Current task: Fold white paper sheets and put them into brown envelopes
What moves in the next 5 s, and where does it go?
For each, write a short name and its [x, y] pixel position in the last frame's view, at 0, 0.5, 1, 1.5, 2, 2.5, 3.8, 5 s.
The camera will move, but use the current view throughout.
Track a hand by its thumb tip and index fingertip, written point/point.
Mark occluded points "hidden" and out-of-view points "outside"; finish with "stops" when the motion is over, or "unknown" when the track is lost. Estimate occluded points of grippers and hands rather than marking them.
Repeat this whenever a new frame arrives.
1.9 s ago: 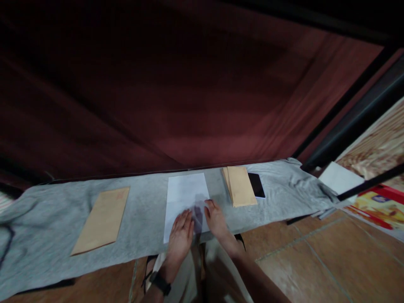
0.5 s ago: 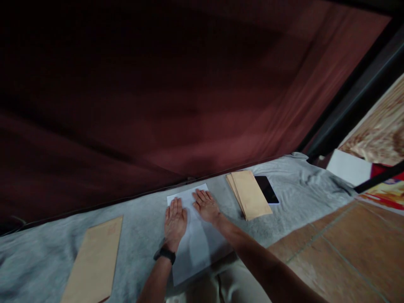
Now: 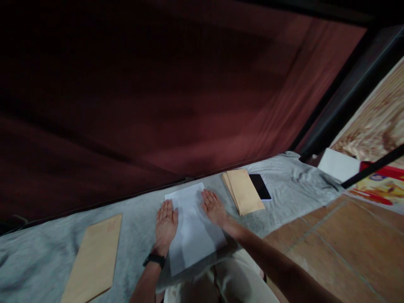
white paper sheet: [191, 223] [192, 221] [192, 221] [190, 223] [193, 232] [195, 237] [191, 218] [192, 219]
left hand: [176, 214]/[173, 202] [190, 265]/[186, 244] [186, 266]/[187, 245] [182, 272]/[192, 260] [164, 289]/[185, 261] [169, 279]/[181, 266] [170, 225]/[171, 230] [174, 221]/[171, 218]
right hand: [203, 205]/[202, 194] [215, 245]/[211, 230] [213, 250]/[209, 233] [220, 252]/[211, 239] [228, 255]/[216, 253] [226, 248]/[216, 250] [211, 211]/[211, 212] [196, 225]/[196, 212]

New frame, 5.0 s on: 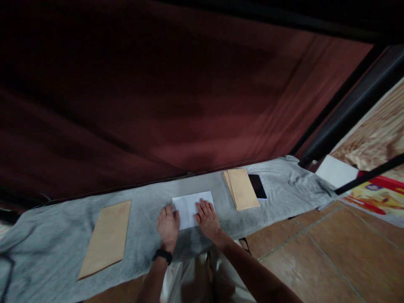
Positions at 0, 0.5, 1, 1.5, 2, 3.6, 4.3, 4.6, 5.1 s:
white paper sheet: [193, 210] [194, 211] [193, 210] [193, 210] [194, 209] [193, 210] [202, 204] [200, 217] [199, 216]
left hand: [177, 210]/[174, 207] [191, 212]/[192, 200] [184, 212]/[181, 201] [178, 214]/[174, 202] [186, 213]/[184, 201] [175, 216]/[174, 210] [184, 213]/[176, 204] [180, 221]/[175, 207] [181, 220]/[179, 208]
right hand: [196, 216]/[197, 204] [191, 205]/[190, 198] [198, 207]/[199, 197] [207, 205]/[209, 194] [198, 210]/[199, 199] [206, 225]/[208, 208] [218, 203]/[204, 202] [214, 221]/[207, 233] [203, 221]/[200, 209]

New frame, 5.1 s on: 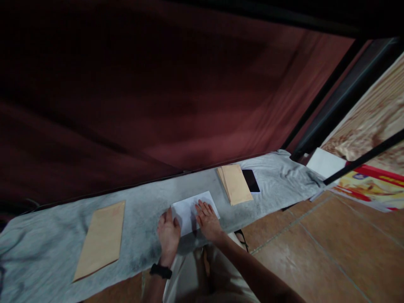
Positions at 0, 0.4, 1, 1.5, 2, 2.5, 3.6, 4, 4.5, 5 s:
left hand: [177, 218]/[174, 207] [197, 213]/[193, 202] [182, 221]/[177, 208] [194, 224]/[193, 210] [183, 235]/[179, 220] [193, 213]/[192, 201] [199, 231]/[197, 216] [193, 244]/[187, 227] [191, 244]/[185, 228] [190, 238]/[185, 223]
right hand: [198, 217]/[195, 207] [198, 213]/[195, 203] [207, 211]/[208, 199] [200, 222]/[198, 209] [214, 220]/[214, 206] [197, 210]/[195, 200] [207, 230]/[204, 216] [218, 227]/[216, 215] [215, 211]/[215, 206] [212, 207]/[214, 209]

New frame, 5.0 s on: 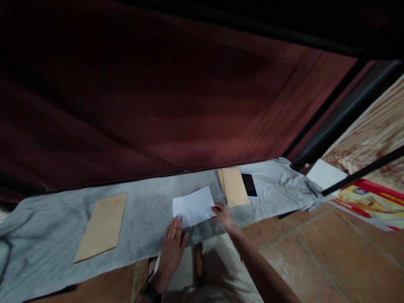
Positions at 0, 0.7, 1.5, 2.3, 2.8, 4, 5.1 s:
white paper sheet: [194, 207] [195, 213] [197, 218] [196, 209] stops
left hand: [185, 234]/[182, 219] [172, 221]/[171, 210] [177, 228]/[182, 215] [185, 216]/[185, 219] [185, 211]/[184, 215] [186, 206]/[184, 210] [186, 205]/[184, 209]
right hand: [210, 206]/[211, 209] [209, 230]/[202, 227] [216, 235]/[206, 226] [212, 212]/[211, 215] [211, 208]/[211, 212] [211, 203]/[213, 203] [200, 212]/[200, 203]

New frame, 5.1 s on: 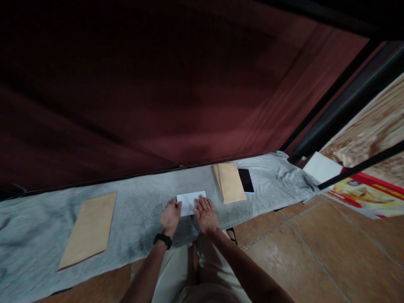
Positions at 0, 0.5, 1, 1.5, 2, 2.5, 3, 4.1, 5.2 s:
left hand: [180, 204]/[178, 207] [192, 206]/[191, 198] [189, 211]/[185, 199] [184, 214]/[184, 200] [185, 212]/[181, 200] [195, 209]/[195, 197] [182, 214]/[179, 202] [182, 203]/[182, 199] unknown
right hand: [195, 210]/[195, 200] [196, 210]/[195, 200] [201, 208]/[201, 197] [189, 209]/[187, 197] [199, 204]/[201, 193] [201, 204]/[203, 193] [201, 204]/[203, 193] [194, 211]/[191, 202] [194, 216]/[191, 206]

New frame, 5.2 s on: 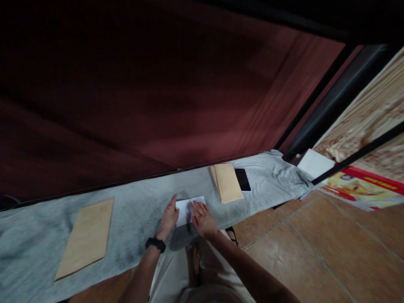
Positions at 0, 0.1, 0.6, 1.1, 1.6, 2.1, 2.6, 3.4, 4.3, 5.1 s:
right hand: [193, 217]/[190, 207] [191, 218]/[190, 207] [195, 218]/[194, 205] [204, 215]/[203, 203] [191, 214]/[189, 203] [196, 211]/[197, 199] [201, 210]/[201, 199] [201, 210]/[201, 199] [203, 224]/[201, 210] [196, 224]/[193, 213]

